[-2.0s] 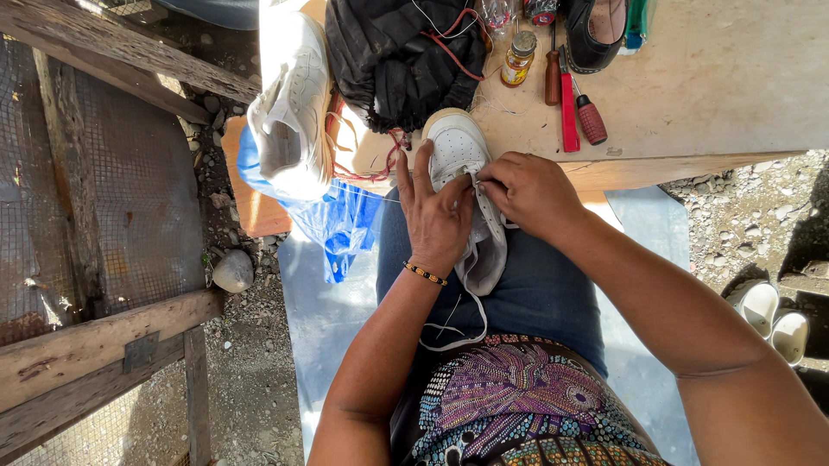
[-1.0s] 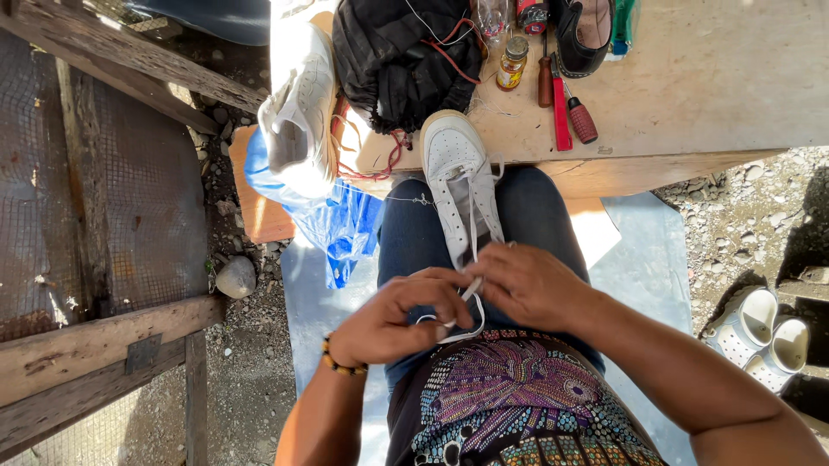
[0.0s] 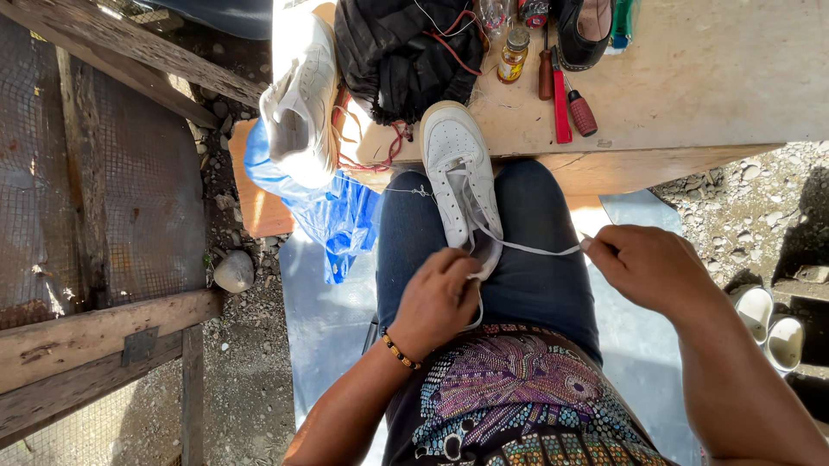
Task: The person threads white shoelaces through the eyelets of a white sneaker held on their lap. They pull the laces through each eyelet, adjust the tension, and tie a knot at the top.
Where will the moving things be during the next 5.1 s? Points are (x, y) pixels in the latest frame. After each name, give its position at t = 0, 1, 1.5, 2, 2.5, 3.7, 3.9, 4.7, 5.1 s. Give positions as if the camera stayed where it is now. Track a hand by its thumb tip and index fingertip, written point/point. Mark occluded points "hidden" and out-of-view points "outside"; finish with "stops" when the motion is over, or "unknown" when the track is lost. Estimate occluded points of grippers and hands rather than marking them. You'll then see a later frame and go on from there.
white shoelace: (499, 241) (501, 252) (484, 199) (470, 183) (437, 181) (420, 198) (460, 183) (449, 194) (444, 188)
left hand: (480, 290)/(482, 276) (442, 298)/(453, 297) (418, 203)/(419, 198) (415, 191)/(416, 187) (416, 192)/(415, 181) (387, 206)/(386, 197) (418, 195)/(417, 186) (435, 187)/(438, 178) (439, 186)/(437, 180)
right hand: (584, 247)/(601, 268) (512, 308)/(492, 306) (525, 180)/(518, 174) (489, 172)/(487, 144) (452, 233)/(447, 231) (440, 259)/(420, 240) (478, 188)/(472, 166) (454, 189)/(445, 178) (450, 187)/(442, 174)

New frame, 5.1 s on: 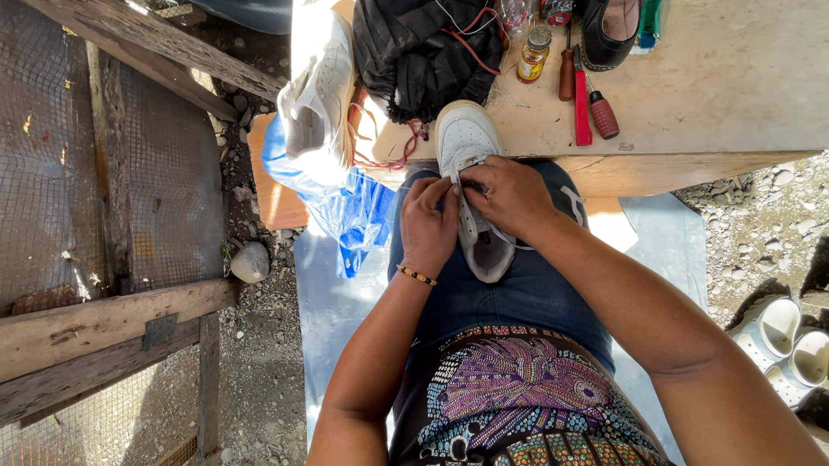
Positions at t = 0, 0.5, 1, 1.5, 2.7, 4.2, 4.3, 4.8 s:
white shoelace: (460, 189) (458, 194) (488, 228) (500, 287) (514, 274) (495, 270) (492, 272) (464, 245)
left hand: (455, 187)/(453, 181) (471, 213)/(450, 176) (470, 221)/(472, 189) (516, 309)/(527, 290) (488, 258)/(484, 245) (524, 275)/(530, 270) (521, 279)/(528, 273) (545, 293)/(551, 280)
right hand: (466, 188)/(458, 175) (458, 185)/(456, 176) (502, 261)/(514, 262) (565, 372)/(555, 372) (530, 285)/(534, 285) (512, 398)/(516, 397) (510, 400)/(506, 395) (433, 459)/(417, 445)

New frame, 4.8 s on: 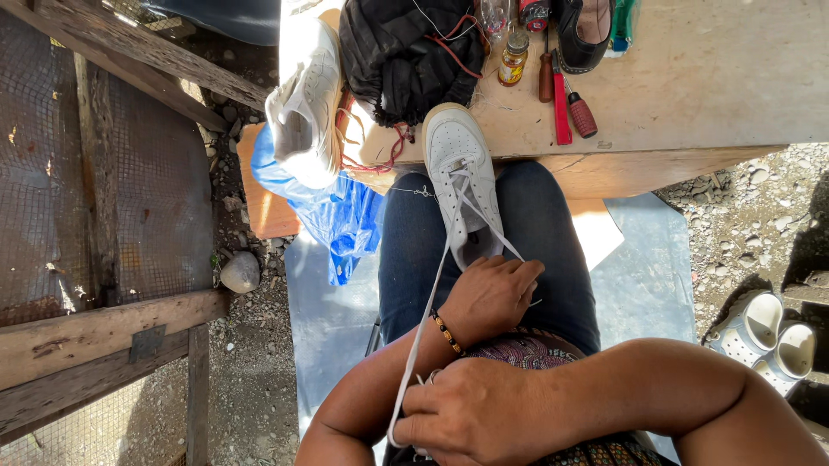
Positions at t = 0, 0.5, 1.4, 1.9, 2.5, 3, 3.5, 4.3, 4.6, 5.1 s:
white shoelace: (449, 239) (441, 242) (471, 216) (405, 122) (434, 180) (435, 182) (436, 185) (465, 220) (500, 270) (474, 275)
left hand: (531, 286)/(536, 273) (488, 281)/(498, 256) (459, 241)/(461, 228) (309, 177)/(306, 181) (439, 192)/(436, 191) (441, 192)/(440, 191) (439, 194)/(439, 193) (450, 213)/(441, 184) (510, 280)/(510, 270) (475, 320)/(477, 312)
right hand: (421, 447)/(405, 434) (442, 372)/(423, 361) (476, 221)/(462, 210) (464, 233)/(460, 205) (458, 238)/(455, 207) (449, 242)/(448, 205) (445, 259)/(447, 209) (473, 236)/(487, 236) (575, 331)/(577, 340) (487, 260)/(485, 254)

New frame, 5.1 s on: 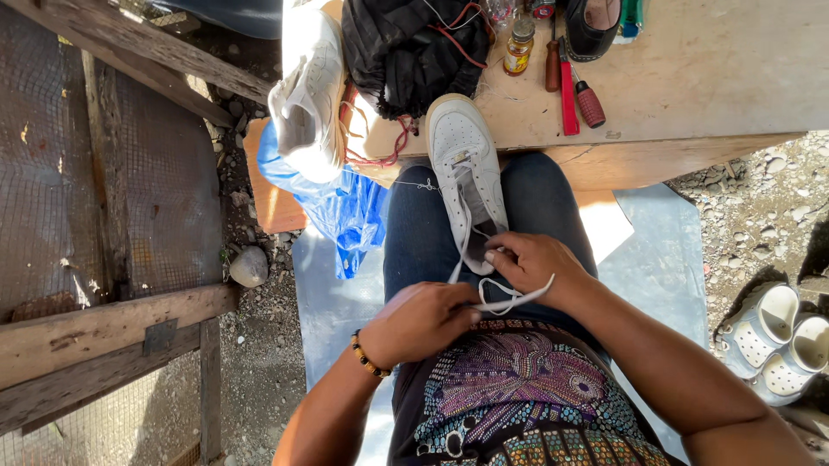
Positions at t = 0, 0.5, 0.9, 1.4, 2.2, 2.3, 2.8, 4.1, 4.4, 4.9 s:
white shoelace: (477, 269) (487, 259) (478, 227) (503, 237) (477, 231) (476, 228) (465, 202) (487, 194) (493, 199) (510, 224)
left hand: (477, 315)/(479, 307) (481, 276)/(488, 256) (520, 281)/(544, 252) (479, 230)/(485, 222) (472, 196)/(462, 187) (469, 199)/(467, 185) (460, 191)/(463, 182) (459, 194)/(453, 175) (456, 237)/(448, 223) (496, 227)/(501, 211)
right hand: (490, 255)/(488, 248) (498, 258)/(506, 252) (531, 277)/(529, 272) (578, 272)/(565, 260) (499, 218)/(497, 211) (500, 218)/(499, 210) (473, 185)/(473, 176) (539, 202)/(522, 219) (547, 208)/(535, 214) (539, 230)/(526, 219)

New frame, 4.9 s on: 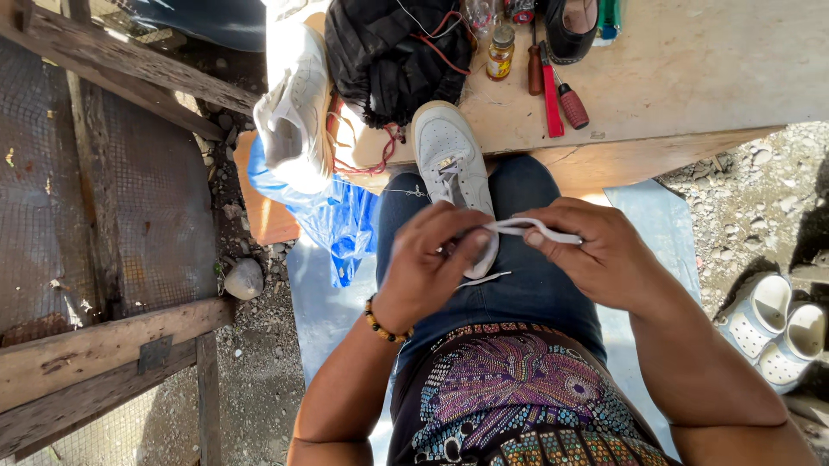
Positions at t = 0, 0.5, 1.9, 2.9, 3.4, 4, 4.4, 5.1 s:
white shoelace: (499, 227) (493, 222) (465, 199) (454, 172) (461, 179) (485, 260) (493, 295) (513, 267)
left hand: (485, 231)/(489, 214) (462, 225)/(468, 210) (428, 153)/(430, 140) (467, 194)/(458, 179) (453, 212)/(450, 210) (450, 252)/(460, 233) (481, 244)/(488, 212) (474, 264)/(460, 259)
right hand: (528, 232)/(515, 221) (549, 211)/(533, 213) (485, 244)/(483, 239) (471, 174)/(472, 166) (481, 190)/(485, 168) (522, 403)/(543, 406) (563, 448)/(566, 459) (730, 457)/(672, 464)

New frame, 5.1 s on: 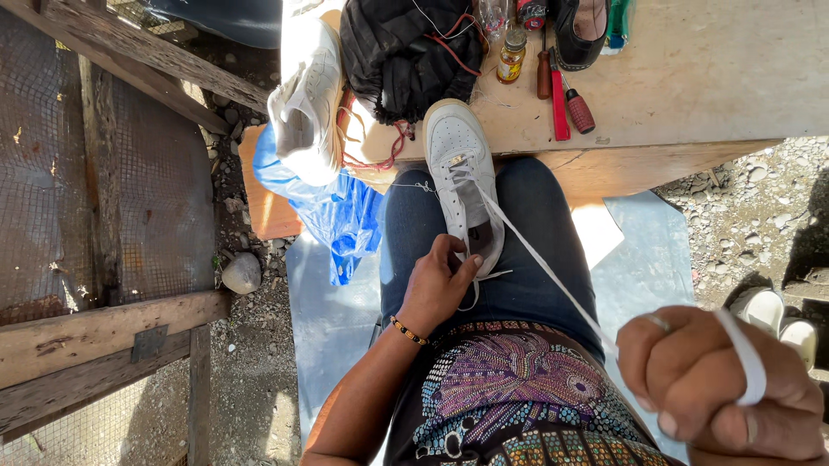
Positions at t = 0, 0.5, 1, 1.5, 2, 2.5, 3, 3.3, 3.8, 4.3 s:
white shoelace: (525, 246) (520, 243) (520, 248) (514, 265) (480, 245) (473, 249) (468, 231) (469, 232) (476, 239) (477, 244)
left hand: (477, 258)/(463, 253) (481, 253)/(466, 256) (502, 246)/(488, 255) (520, 326)/(542, 303) (491, 273)/(488, 283) (470, 249)/(471, 247) (460, 234)/(459, 226) (461, 234)/(459, 229) (472, 223)/(447, 216) (471, 224)/(451, 201)
right hand: (734, 419)/(675, 434) (692, 418)/(632, 425) (675, 432)/(624, 446) (554, 354)/(570, 360) (497, 280)/(478, 260) (479, 247)/(471, 243) (468, 229)/(461, 225) (470, 231)/(462, 224) (459, 196)/(469, 191) (453, 200)/(462, 195)

